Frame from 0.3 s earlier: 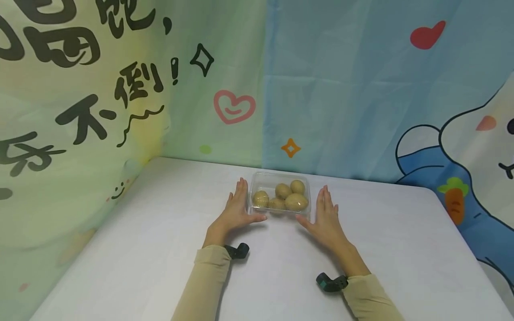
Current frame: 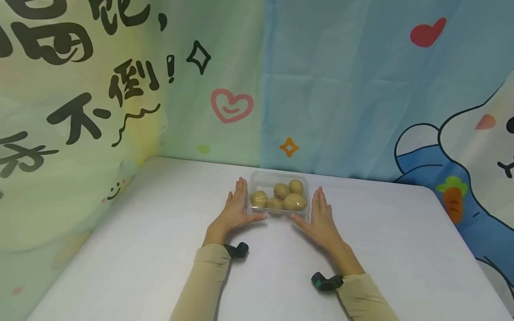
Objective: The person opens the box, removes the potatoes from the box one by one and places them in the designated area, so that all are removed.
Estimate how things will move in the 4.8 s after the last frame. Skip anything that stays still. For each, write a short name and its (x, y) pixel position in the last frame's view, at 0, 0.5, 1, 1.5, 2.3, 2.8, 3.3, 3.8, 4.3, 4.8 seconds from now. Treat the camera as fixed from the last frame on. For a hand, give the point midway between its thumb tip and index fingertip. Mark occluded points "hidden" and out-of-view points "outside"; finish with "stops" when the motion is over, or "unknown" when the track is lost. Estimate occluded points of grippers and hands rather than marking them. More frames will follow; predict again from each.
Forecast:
right hand: (310, 201) (308, 201) (305, 201) (306, 200) (306, 198) (304, 197) (305, 195) (307, 191) (309, 186) (309, 175)

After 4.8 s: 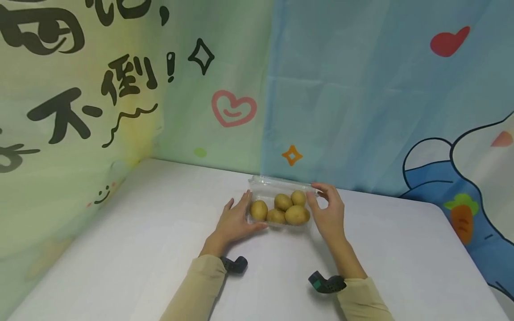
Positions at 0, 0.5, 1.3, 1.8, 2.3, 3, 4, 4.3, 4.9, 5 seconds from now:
right hand: (314, 188) (321, 182) (323, 180) (315, 187) (305, 205) (297, 212) (300, 214) stops

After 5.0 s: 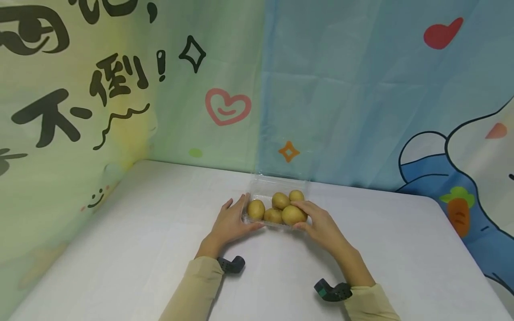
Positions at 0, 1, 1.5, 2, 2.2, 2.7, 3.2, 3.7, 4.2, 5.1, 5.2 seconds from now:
large oval potato: (294, 215) (294, 213) (295, 213) (301, 209) (304, 208) (310, 206) (317, 205) (324, 205) (331, 204) (328, 207) (327, 207)
right hand: (298, 213) (298, 212) (299, 211) (305, 208) (308, 207) (315, 205) (321, 203) (327, 202) (335, 201) stops

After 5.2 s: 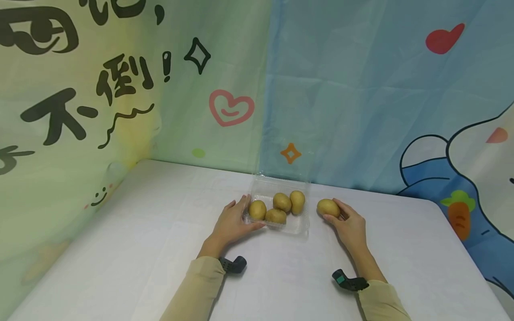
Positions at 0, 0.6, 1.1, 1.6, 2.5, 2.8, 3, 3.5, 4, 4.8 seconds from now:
right hand: (333, 205) (333, 206) (332, 205) (334, 204) (336, 199) (332, 197) (326, 196) (311, 198) (282, 195) (264, 203)

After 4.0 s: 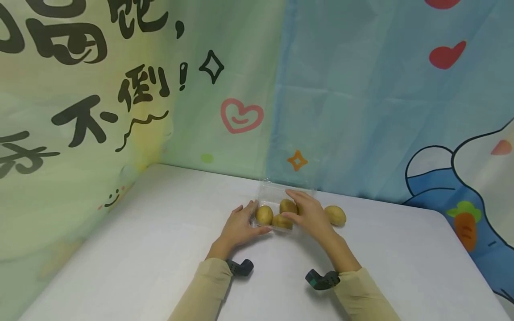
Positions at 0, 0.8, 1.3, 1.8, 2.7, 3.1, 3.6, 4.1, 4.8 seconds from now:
round yellow potato: (264, 215) (264, 215) (263, 214) (264, 214) (264, 212) (264, 209) (265, 207) (267, 205) (275, 214)
right hand: (289, 201) (271, 208) (268, 211) (269, 210) (267, 208) (268, 206) (268, 203) (270, 202) (277, 210)

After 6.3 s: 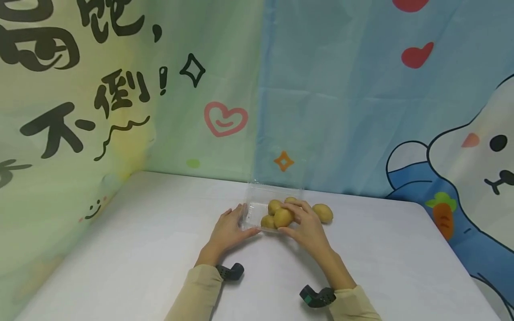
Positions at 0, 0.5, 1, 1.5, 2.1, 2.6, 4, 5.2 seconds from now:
round yellow potato: (284, 218) (290, 214) (297, 213) (318, 208) (342, 207) (347, 212) (343, 219) (343, 217)
right hand: (286, 215) (294, 212) (301, 212) (320, 207) (346, 206) (351, 210) stops

